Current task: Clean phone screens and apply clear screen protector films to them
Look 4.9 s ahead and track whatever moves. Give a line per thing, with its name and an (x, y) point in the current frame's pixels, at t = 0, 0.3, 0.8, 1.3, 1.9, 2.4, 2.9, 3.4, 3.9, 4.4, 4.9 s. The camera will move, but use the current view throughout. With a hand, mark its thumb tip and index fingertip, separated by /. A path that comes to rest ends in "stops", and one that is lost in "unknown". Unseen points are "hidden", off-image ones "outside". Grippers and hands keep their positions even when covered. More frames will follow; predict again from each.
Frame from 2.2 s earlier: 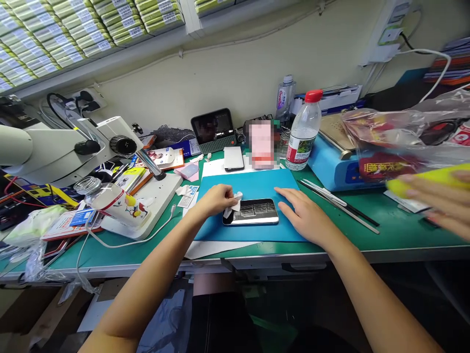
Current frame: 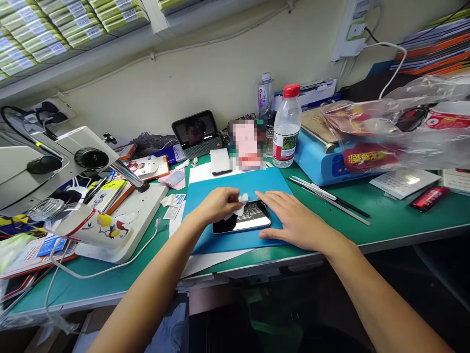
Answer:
white cleaning wipe: (241, 204) (250, 202) (206, 206) (210, 202) (208, 208) (203, 195) stops
left hand: (241, 205)/(231, 207) (249, 201)/(241, 201) (205, 204)/(195, 210) (206, 199)/(201, 204) (203, 204)/(212, 201) (226, 233)/(222, 203) (226, 234)/(223, 205) (223, 230)/(225, 207) stops

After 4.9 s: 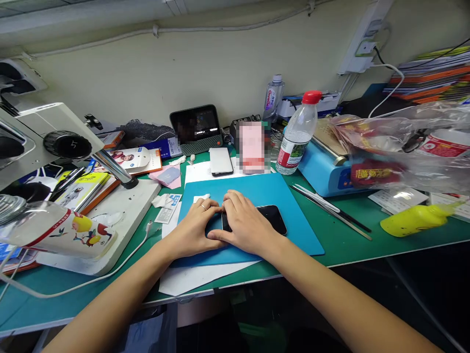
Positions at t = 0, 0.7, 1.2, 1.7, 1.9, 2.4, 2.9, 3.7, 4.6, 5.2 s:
clear screen protector: (269, 218) (269, 218) (269, 218) (268, 219) (269, 218) (248, 216) (245, 208) (248, 189) (244, 194) (257, 194)
left hand: (225, 239)/(228, 212) (228, 241)/(227, 214) (228, 239)/(225, 213) (228, 238)/(226, 216) (227, 238)/(225, 218) (227, 233)/(225, 209) (221, 210)/(220, 206) (218, 188)/(226, 184) (230, 206)/(227, 182) (197, 209)/(194, 211)
right hand: (207, 235)/(219, 209) (207, 231)/(219, 210) (208, 230)/(218, 215) (208, 226)/(219, 214) (207, 227)/(220, 216) (277, 212)/(273, 195) (268, 212)/(260, 197) (272, 174)/(267, 189) (276, 178)/(267, 189) (278, 181)/(272, 192)

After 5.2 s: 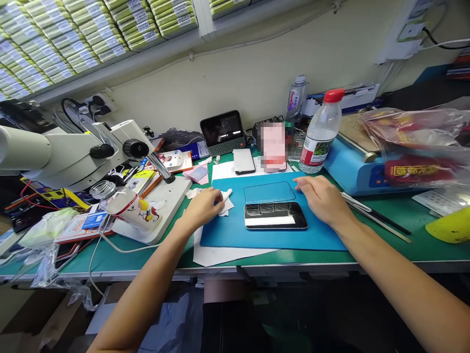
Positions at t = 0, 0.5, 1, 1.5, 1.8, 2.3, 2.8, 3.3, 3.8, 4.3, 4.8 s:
white cleaning wipe: (225, 201) (232, 196) (228, 194) (269, 207) (283, 204) (290, 195) (296, 199) (302, 204) (287, 207) (256, 214) (256, 211)
left hand: (223, 201)/(221, 204) (226, 188)/(227, 193) (223, 184)/(217, 198) (267, 189)/(257, 204) (274, 186)/(269, 203) (272, 195)/(279, 189) (294, 212)/(286, 193) (289, 207)/(290, 205) (273, 202)/(276, 204) (251, 210)/(252, 211) (254, 241)/(261, 220)
right hand: (299, 178)/(294, 189) (303, 177)/(296, 190) (303, 177)/(297, 192) (278, 221)/(275, 195) (288, 199)/(281, 201) (299, 191)/(300, 202) (296, 195)/(295, 203) (299, 195)/(297, 203) (290, 197)/(289, 204) (262, 225)/(264, 228) (253, 246)/(250, 226)

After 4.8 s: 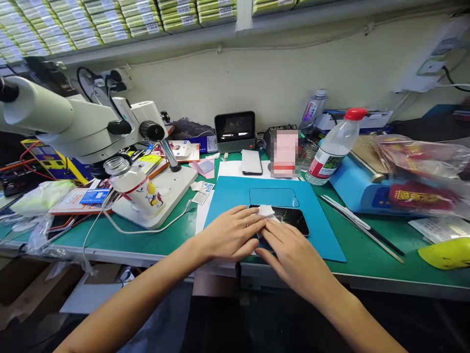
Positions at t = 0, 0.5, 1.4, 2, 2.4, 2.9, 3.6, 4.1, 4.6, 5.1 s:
white cleaning wipe: (266, 212) (261, 209) (256, 209) (304, 218) (284, 208) (262, 212) (295, 213) (247, 202) (272, 220) (298, 212)
left hand: (259, 240)/(267, 222) (266, 247)/(261, 217) (282, 246)/(267, 211) (366, 272)/(316, 218) (316, 245)/(289, 209) (290, 251)/(267, 214) (335, 250)/(304, 215) (274, 225)/(257, 198) (309, 267)/(283, 223) (341, 254)/(308, 214)
right hand: (257, 245)/(255, 226) (250, 245)/(251, 220) (242, 234)/(241, 208) (289, 245)/(283, 213) (266, 237)/(263, 208) (250, 243)/(244, 217) (286, 241)/(291, 213) (246, 226)/(239, 200) (265, 253)/(258, 220) (288, 238)/(293, 210)

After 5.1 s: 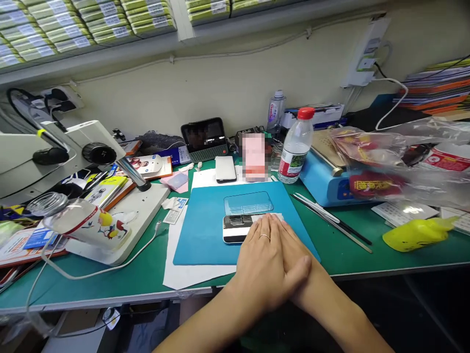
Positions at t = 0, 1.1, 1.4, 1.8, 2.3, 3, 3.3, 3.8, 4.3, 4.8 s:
white cleaning wipe: (267, 218) (258, 230) (275, 225) (245, 212) (228, 226) (270, 215) (256, 213) (226, 217) (255, 231) (269, 213)
left hand: (309, 257)/(278, 217) (291, 284)/(266, 232) (318, 277)/(284, 227) (279, 244)/(256, 211) (252, 273)/(235, 228) (313, 254)/(280, 216) (290, 246)/(265, 212) (249, 251)/(232, 217) (290, 282)/(263, 233) (306, 244)/(280, 212)
right hand: (262, 246)/(260, 217) (246, 263)/(241, 229) (266, 256)/(261, 223) (242, 240)/(236, 214) (222, 258)/(215, 228) (262, 244)/(259, 214) (251, 243)/(247, 215) (222, 247)/(212, 220) (248, 266)/(243, 231) (262, 240)/(265, 215)

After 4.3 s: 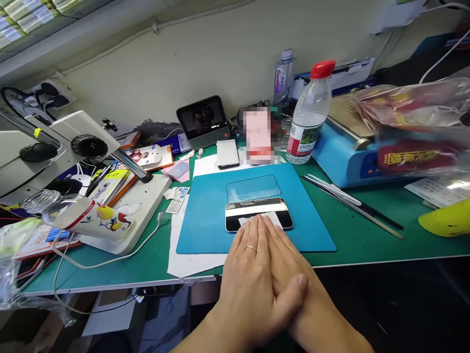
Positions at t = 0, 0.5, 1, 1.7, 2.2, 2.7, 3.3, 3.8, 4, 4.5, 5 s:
white cleaning wipe: (259, 219) (275, 198) (227, 200) (274, 211) (259, 199) (226, 204) (266, 217) (262, 200) (238, 201) (238, 219) (277, 204)
left hand: (300, 274)/(268, 220) (320, 232)/(288, 197) (246, 232)/(235, 198) (322, 277)/(284, 216) (300, 235)/(270, 197) (247, 242)/(233, 203) (330, 286)/(279, 218) (303, 234)/(273, 197) (266, 231)/(248, 198) (288, 306)/(243, 219) (347, 275)/(290, 203)
right hand: (253, 255)/(246, 220) (268, 227)/(270, 201) (224, 231)/(212, 201) (263, 247)/(259, 212) (257, 228)/(250, 200) (226, 239)/(216, 208) (266, 254)/(257, 220) (257, 228)/(255, 200) (235, 234)/(222, 204) (234, 259)/(225, 223) (272, 240)/(267, 204)

